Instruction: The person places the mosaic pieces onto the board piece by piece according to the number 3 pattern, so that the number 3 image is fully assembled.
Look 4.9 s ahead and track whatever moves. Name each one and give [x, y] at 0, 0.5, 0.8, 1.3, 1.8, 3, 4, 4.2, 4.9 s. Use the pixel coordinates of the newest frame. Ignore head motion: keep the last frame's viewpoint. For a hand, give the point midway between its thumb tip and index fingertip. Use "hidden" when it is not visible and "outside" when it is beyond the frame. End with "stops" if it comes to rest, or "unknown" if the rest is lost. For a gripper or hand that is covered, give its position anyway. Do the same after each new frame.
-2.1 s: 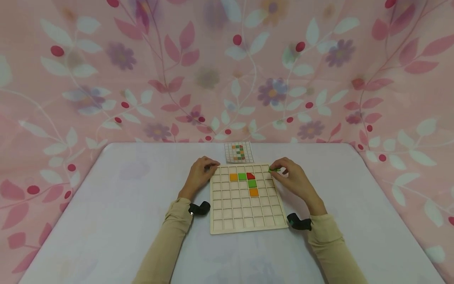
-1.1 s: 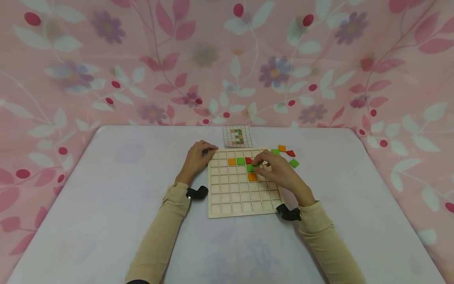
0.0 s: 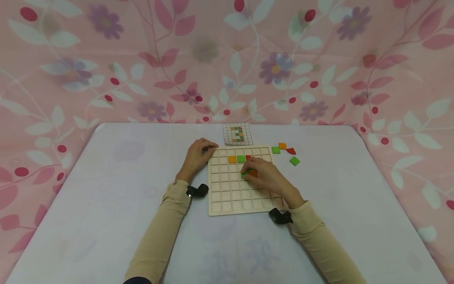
right hand: [242, 177] [241, 179] [240, 179] [240, 179] [240, 180] [245, 175] [278, 159] [281, 159] [293, 161]

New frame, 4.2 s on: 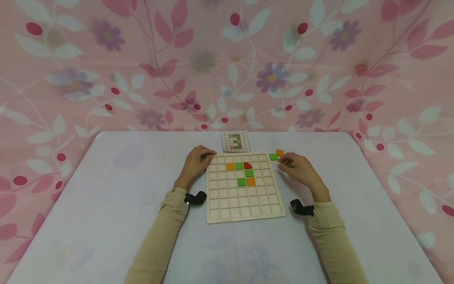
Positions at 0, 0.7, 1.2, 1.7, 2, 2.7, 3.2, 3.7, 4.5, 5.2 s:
green square mosaic tile: hidden [292, 166] [292, 167] [291, 168] [289, 168] [281, 169] [274, 172] [269, 176] [260, 181] [257, 183]
right hand: [279, 164] [290, 167] [291, 169] [291, 170] [288, 170] [280, 171] [272, 175] [266, 179] [259, 184] [253, 186]

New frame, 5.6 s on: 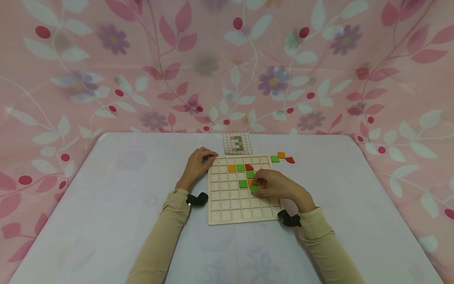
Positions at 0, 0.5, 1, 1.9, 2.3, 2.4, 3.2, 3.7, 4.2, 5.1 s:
right hand: [252, 191] [252, 195] [251, 194] [257, 184] [263, 179] [266, 177] [292, 163] [291, 161] [291, 163] [285, 167]

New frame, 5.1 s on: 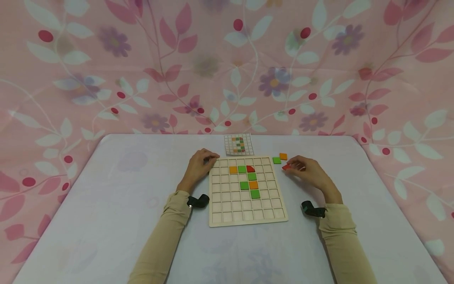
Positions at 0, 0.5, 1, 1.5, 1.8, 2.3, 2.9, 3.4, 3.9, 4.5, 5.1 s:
red quarter-circle mosaic tile: [287, 167] [281, 171] [275, 175] [272, 179] [267, 187] [261, 194] [256, 202] stops
right hand: [286, 169] [280, 173] [274, 177] [271, 183] [266, 189] [259, 197] [256, 204] [254, 206] [254, 205] [254, 205] [252, 202]

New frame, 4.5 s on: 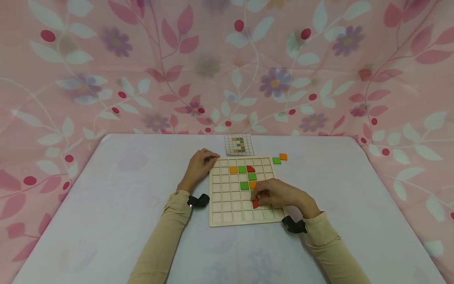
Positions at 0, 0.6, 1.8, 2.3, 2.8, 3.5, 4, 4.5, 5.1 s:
green square mosaic tile: [277, 160] [277, 160] [277, 161] [278, 164] [279, 166] [282, 169] [283, 166] [278, 168] [273, 170]
right hand: [254, 205] [253, 202] [278, 170] [280, 168] [277, 168] [279, 171] [280, 168] [276, 170] [270, 172]

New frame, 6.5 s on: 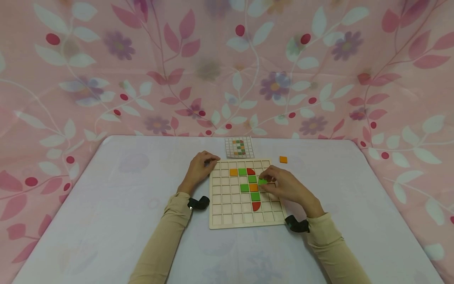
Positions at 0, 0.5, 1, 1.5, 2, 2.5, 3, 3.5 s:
green square mosaic tile: [262, 181] [258, 186] [253, 191] [250, 196] [248, 202] [248, 205] stops
right hand: [259, 186] [255, 189] [250, 194] [245, 200] [244, 206] [244, 209] stops

